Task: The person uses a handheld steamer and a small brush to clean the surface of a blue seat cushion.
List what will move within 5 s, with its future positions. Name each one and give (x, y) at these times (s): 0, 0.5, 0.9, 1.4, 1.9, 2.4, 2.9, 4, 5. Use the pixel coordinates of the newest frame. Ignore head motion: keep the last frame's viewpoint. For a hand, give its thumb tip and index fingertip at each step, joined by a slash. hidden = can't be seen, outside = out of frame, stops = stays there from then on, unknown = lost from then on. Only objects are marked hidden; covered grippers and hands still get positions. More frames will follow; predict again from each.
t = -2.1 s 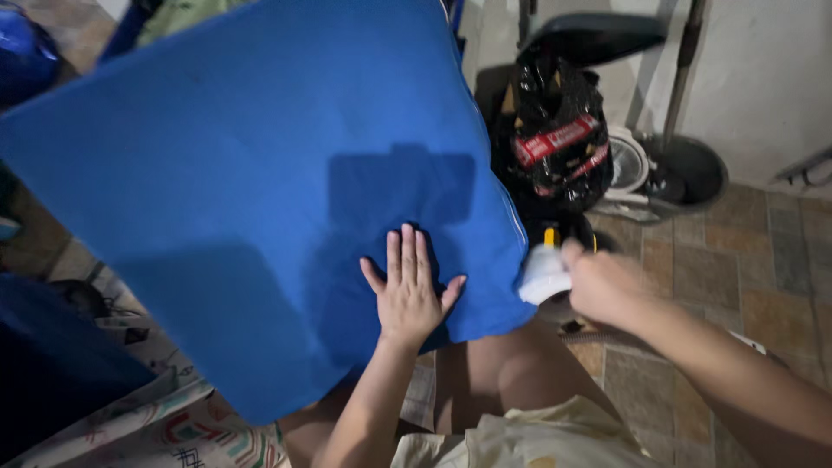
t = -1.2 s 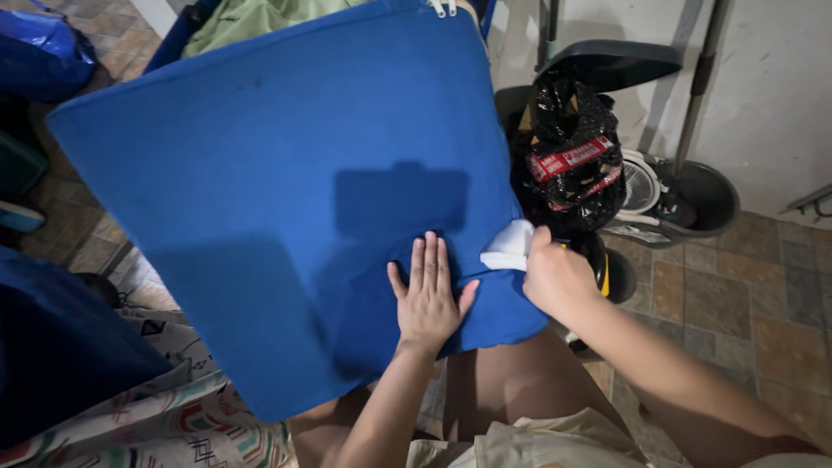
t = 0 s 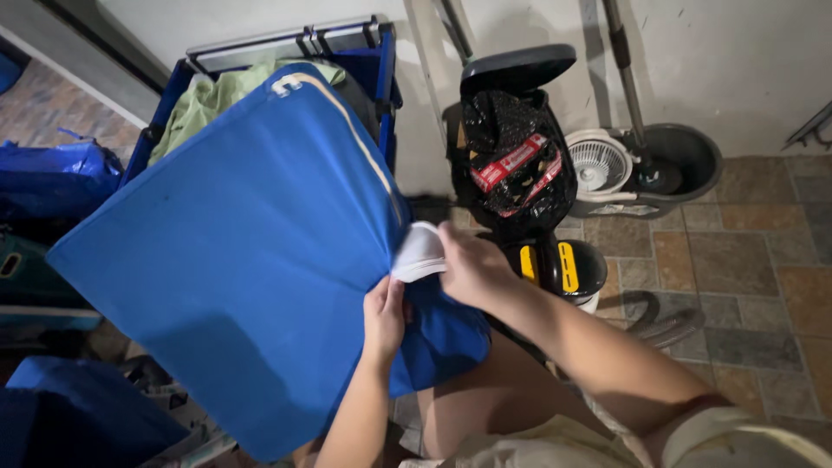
blue zippered seat cushion: (266, 266) (268, 253) (258, 254) (274, 261) (268, 259) (274, 265) (269, 268) (311, 236) (286, 248)
white steamer wand with hose: (449, 260) (499, 297) (525, 320) (487, 242) (502, 278) (547, 296) (478, 306) (418, 204) (515, 278)
left hand: (397, 276)/(414, 277) (411, 280)/(415, 307) (414, 278)/(417, 308) (417, 280)/(413, 308) (410, 287)/(405, 315) (454, 322)/(430, 275) (405, 344)/(354, 290) (443, 324)/(429, 276) (445, 337)/(415, 286)
right hand: (447, 262)/(443, 230) (498, 304)/(491, 276) (524, 322)/(517, 299) (462, 235)/(458, 212) (498, 287)/(486, 262) (549, 307)/(534, 283) (452, 322)/(449, 291) (393, 205)/(407, 174) (508, 291)/(517, 268)

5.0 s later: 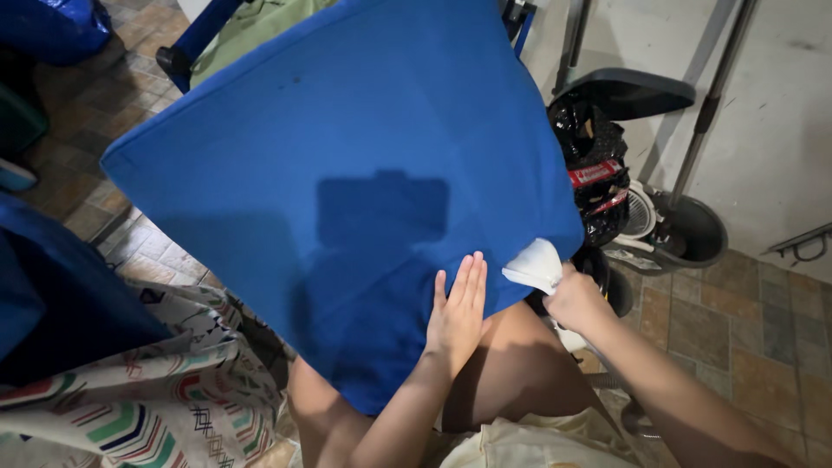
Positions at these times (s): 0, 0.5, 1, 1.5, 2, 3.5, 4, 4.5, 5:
blue zippered seat cushion: (358, 182) (373, 185) (391, 186) (377, 185) (372, 176) (363, 184) (362, 180) (357, 182) (380, 190)
white steamer wand with hose: (559, 286) (595, 308) (453, 194) (517, 270) (538, 300) (548, 248) (560, 279) (565, 298) (572, 198)
left hand: (489, 321)/(482, 263) (492, 326)/(483, 266) (493, 318)/(482, 273) (480, 308)/(457, 270) (488, 315)/(458, 270) (486, 312)/(461, 273) (489, 311)/(463, 274) (488, 309)/(462, 272) (518, 252)/(498, 206)
right hand: (549, 296)/(561, 277) (591, 323)/(597, 304) (448, 201)/(455, 181) (510, 283)/(521, 259) (529, 309)/(541, 287) (533, 257)/(551, 239) (547, 286)/(556, 268) (550, 310)/(551, 300) (559, 205)/(560, 190)

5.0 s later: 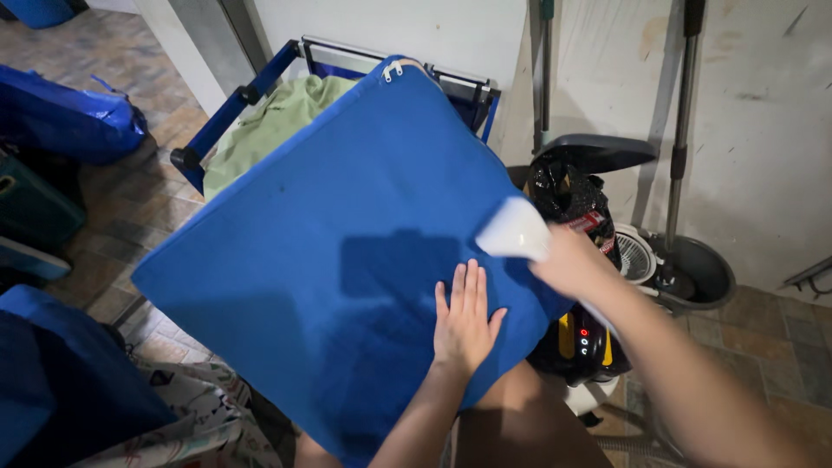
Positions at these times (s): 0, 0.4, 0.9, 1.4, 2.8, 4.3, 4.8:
blue zippered seat cushion: (364, 260) (353, 258) (332, 250) (331, 247) (439, 244) (401, 270) (411, 267)
white steamer wand with hose: (549, 254) (547, 245) (582, 331) (583, 361) (623, 57) (488, 362) (453, 331)
left hand: (503, 310)/(478, 267) (499, 308)/(465, 269) (494, 308)/(465, 270) (492, 307)/(462, 272) (402, 413)/(426, 381) (421, 379)/(404, 332) (427, 376)/(373, 335)
right hand: (537, 262)/(537, 247) (523, 245)/(531, 238) (556, 317)/(559, 319) (560, 350)/(562, 348) (585, 88)/(613, 62) (532, 421)/(529, 364) (470, 398)/(468, 368)

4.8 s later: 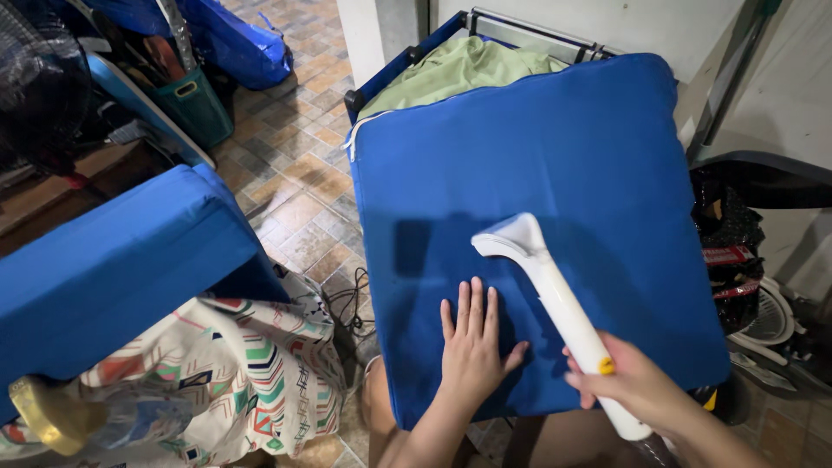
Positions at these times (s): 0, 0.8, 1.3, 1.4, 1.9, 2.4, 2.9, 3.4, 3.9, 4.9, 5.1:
blue zippered seat cushion: (539, 241) (524, 243) (525, 243) (521, 241) (526, 242) (525, 243) (531, 240) (530, 243) (524, 236) (516, 238) (515, 240)
white steamer wand with hose: (562, 312) (517, 171) (555, 248) (561, 291) (463, 183) (433, 164) (412, 151) (425, 205) (489, 347) (600, 406) (606, 405)
left hand: (526, 344)/(488, 290) (521, 342)/(484, 289) (520, 341)/(482, 289) (520, 341)/(481, 288) (523, 342)/(482, 290) (522, 342)/(481, 290) (524, 342)/(483, 290) (524, 345)/(484, 290) (475, 356)/(447, 309) (455, 361)/(454, 340) (456, 358)/(452, 344)
right hand: (567, 376)/(566, 352) (503, 204)/(518, 219) (544, 304)/(553, 303) (556, 354)/(567, 350) (461, 244)/(470, 244) (431, 215)/(440, 218) (413, 199)/(424, 201) (435, 254)/(445, 254) (513, 399)/(526, 394) outside/(639, 463) outside/(645, 451)

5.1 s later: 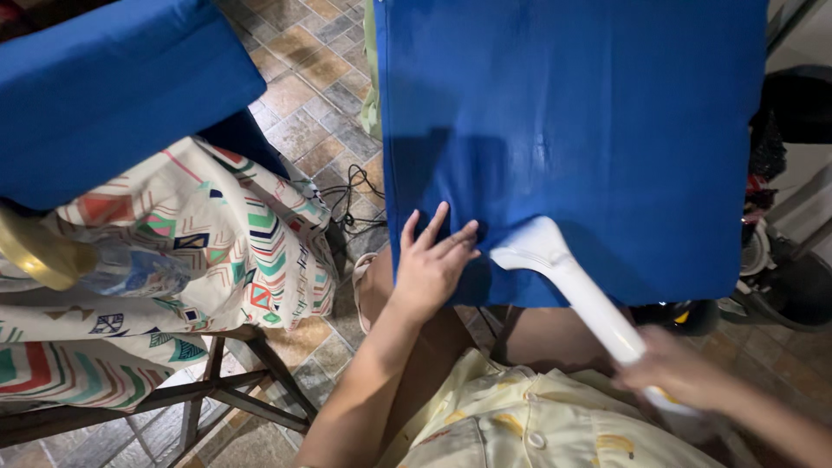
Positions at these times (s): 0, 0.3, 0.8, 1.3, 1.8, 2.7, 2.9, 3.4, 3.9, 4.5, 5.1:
blue zippered seat cushion: (566, 134) (572, 137) (565, 139) (565, 150) (573, 142) (565, 140) (562, 124) (553, 135) (598, 145) stops
white steamer wand with hose: (601, 316) (612, 320) (641, 301) (581, 198) (564, 192) (679, 233) (671, 328) (728, 294) (551, 206) (418, 66) (411, 115)
left hand: (474, 255)/(471, 240) (466, 253)/(469, 233) (492, 279)/(470, 214) (518, 204)/(469, 135) (528, 191)/(477, 128) (523, 187)/(479, 128) (522, 190)/(478, 133) (532, 204)/(494, 152) (577, 201)/(544, 150) (436, 24)/outside (435, 58)/outside
right hand: (620, 381)/(627, 357) (628, 386)/(635, 370) (652, 361)/(657, 355) (582, 262)/(589, 259) (567, 248)/(575, 238) (666, 294)/(664, 292) (686, 402)/(686, 380) (714, 359)/(717, 350) (537, 261)/(540, 260) (510, 152)/(531, 99) (512, 153)/(530, 103)

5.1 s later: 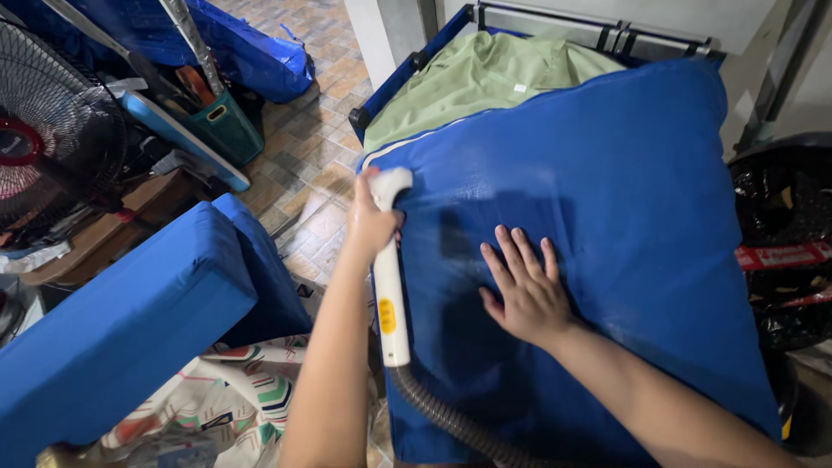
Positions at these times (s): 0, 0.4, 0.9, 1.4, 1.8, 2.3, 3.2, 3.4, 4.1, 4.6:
blue zippered seat cushion: (562, 273) (568, 264) (571, 261) (571, 268) (554, 280) (555, 275) (558, 277) (559, 272) (530, 252) (536, 254)
white steamer wand with hose: (387, 266) (390, 333) (396, 409) (405, 430) (389, 275) (418, 283) (422, 418) (419, 424) (459, 200) (454, 275)
left hand: (398, 216)/(376, 167) (405, 287)/(390, 232) (415, 358)/(401, 306) (420, 396)/(400, 339) (401, 202)/(374, 159) (424, 218)/(405, 179) (440, 366)/(424, 318) (437, 370)/(416, 323) (461, 135)/(437, 92) (461, 218)/(443, 174)
right hand: (484, 289)/(487, 244) (485, 287)/(486, 244) (486, 287)/(486, 245) (484, 291)/(486, 247) (498, 301)/(493, 253) (501, 303)/(496, 255) (498, 298)/(496, 250) (499, 302)/(501, 251) (515, 406)/(488, 348) (524, 418)/(487, 352)

